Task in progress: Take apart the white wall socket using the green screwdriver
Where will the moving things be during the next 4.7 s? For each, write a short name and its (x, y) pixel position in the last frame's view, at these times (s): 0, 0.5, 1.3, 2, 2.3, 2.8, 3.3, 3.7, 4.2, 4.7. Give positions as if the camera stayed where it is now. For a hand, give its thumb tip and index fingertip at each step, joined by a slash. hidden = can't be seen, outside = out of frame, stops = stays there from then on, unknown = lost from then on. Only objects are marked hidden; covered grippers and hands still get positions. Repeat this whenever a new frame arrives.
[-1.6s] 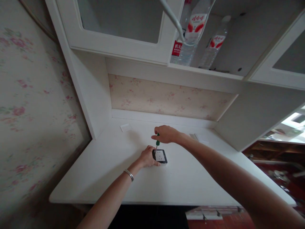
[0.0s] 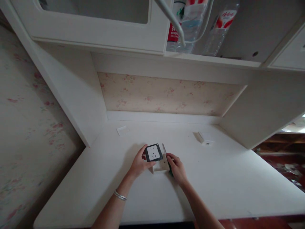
green screwdriver: (167, 159) (165, 150) stops
left hand: (154, 163)/(147, 145) (155, 163)/(148, 145) (153, 157)/(151, 147) (152, 155)/(150, 150) (149, 153)/(148, 149) (148, 153)/(147, 150) (150, 154)/(150, 150) (150, 155)/(150, 150) (151, 157)/(152, 154) (151, 156)/(151, 153)
right hand: (169, 156)/(166, 154) (164, 155)/(161, 152) (163, 155)/(161, 152) (163, 155)/(160, 152) (163, 154)/(161, 151) (163, 155)/(160, 151) (163, 155)/(162, 150) (163, 156)/(162, 151) stops

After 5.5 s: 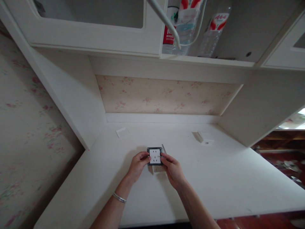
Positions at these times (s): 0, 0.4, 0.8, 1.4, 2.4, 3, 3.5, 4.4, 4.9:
right hand: (162, 157)/(161, 154) (161, 157)/(161, 155) (161, 158)/(161, 157) (160, 158)/(161, 158) (157, 158)/(155, 154) (158, 157)/(156, 155) stops

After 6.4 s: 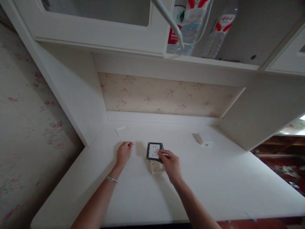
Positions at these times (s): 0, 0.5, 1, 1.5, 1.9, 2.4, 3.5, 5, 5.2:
white socket with dark rim: (154, 151) (155, 153) (144, 150) (111, 139) (113, 132) (109, 135) (111, 128) stops
white socket mounting box: (158, 167) (158, 167) (158, 167) (158, 167) (158, 167) (157, 161) (132, 126) stops
small metal screw: (133, 144) (136, 135) stops
small metal screw: hidden hidden hidden hidden (134, 136) (133, 129) stops
left hand: (132, 143)/(132, 144) (129, 137)/(129, 138) (140, 153)/(141, 156) (110, 141)/(112, 142) (113, 135)/(108, 135) (112, 137)/(110, 137) (123, 130)/(123, 127) (145, 136)/(146, 137) (144, 136)/(146, 137)
right hand: (159, 153)/(159, 152) (161, 153)/(160, 152) (149, 148)/(148, 148) (142, 143)/(141, 143) (139, 140)/(137, 140) (163, 179)/(157, 172) (134, 132)/(131, 131) (173, 163)/(169, 164) (180, 170)/(176, 171)

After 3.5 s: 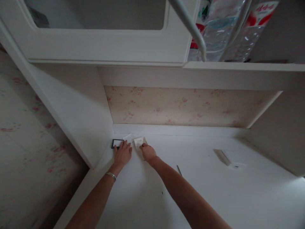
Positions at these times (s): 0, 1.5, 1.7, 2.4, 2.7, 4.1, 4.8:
white light switch with box: (234, 160) (234, 160) (234, 160) (234, 160) (234, 160) (231, 160) (172, 190)
white square switch frame: (234, 158) (234, 158) (234, 158) (234, 158) (234, 158) (231, 158) (173, 191)
left hand: (131, 148)/(131, 143) (156, 155)/(157, 155) (155, 154)/(157, 156) (131, 154)/(132, 152) (123, 156)/(124, 156) (160, 205)/(159, 206) (170, 213)/(161, 181)
right hand: (144, 150)/(140, 149) (202, 209)/(195, 208) (214, 223)/(206, 220) outside/(208, 228) outside/(210, 228) (229, 162)/(245, 160) (177, 211)/(186, 189)

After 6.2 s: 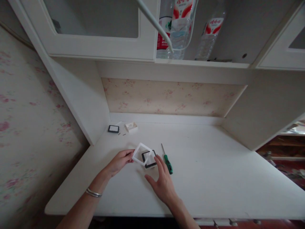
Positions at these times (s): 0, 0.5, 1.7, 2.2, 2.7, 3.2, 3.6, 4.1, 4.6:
green screwdriver: (166, 158) (166, 158) (170, 158) (179, 165) (162, 156) (162, 156) (169, 156) (173, 165) (173, 162)
white square switch frame: (142, 154) (136, 134) (138, 130) stops
left hand: (135, 153)/(138, 151) (132, 141)/(136, 141) (149, 159)/(147, 149) (149, 171)/(151, 155) (151, 168)/(151, 156) (152, 169)/(151, 156) (152, 169)/(151, 155) (153, 172)/(155, 157) (153, 171)/(155, 156)
right hand: (150, 174)/(156, 158) (171, 172)/(176, 162) (174, 166)/(175, 161) (195, 158)/(192, 160) (173, 144)/(169, 150) (170, 144)/(168, 150) (180, 146)/(178, 151) (188, 161)/(186, 166) (186, 156)/(184, 162)

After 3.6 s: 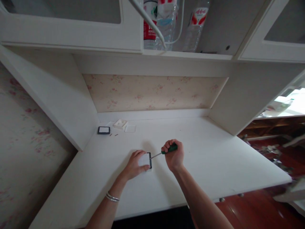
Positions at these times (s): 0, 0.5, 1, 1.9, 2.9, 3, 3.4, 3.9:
green screwdriver: (164, 151) (170, 160) (169, 157) (168, 153) (167, 153) (169, 155) (169, 162) (170, 159)
white switch rocker cover: (147, 160) (147, 159) (148, 159) (147, 159) (147, 159) (146, 160) (147, 159) (141, 148)
left hand: (149, 167)/(146, 153) (150, 170)/(151, 153) (150, 168)/(151, 153) (149, 168)/(150, 153) (149, 169)/(150, 153) (149, 169)/(150, 153) (149, 169)/(150, 154) (142, 154)/(141, 142)
right hand: (175, 140)/(173, 145) (184, 154)/(181, 159) (181, 149)/(179, 155) (176, 143)/(175, 149) (171, 145)/(171, 151) (177, 146)/(176, 152) (181, 158)/(180, 161) (177, 152)/(175, 155)

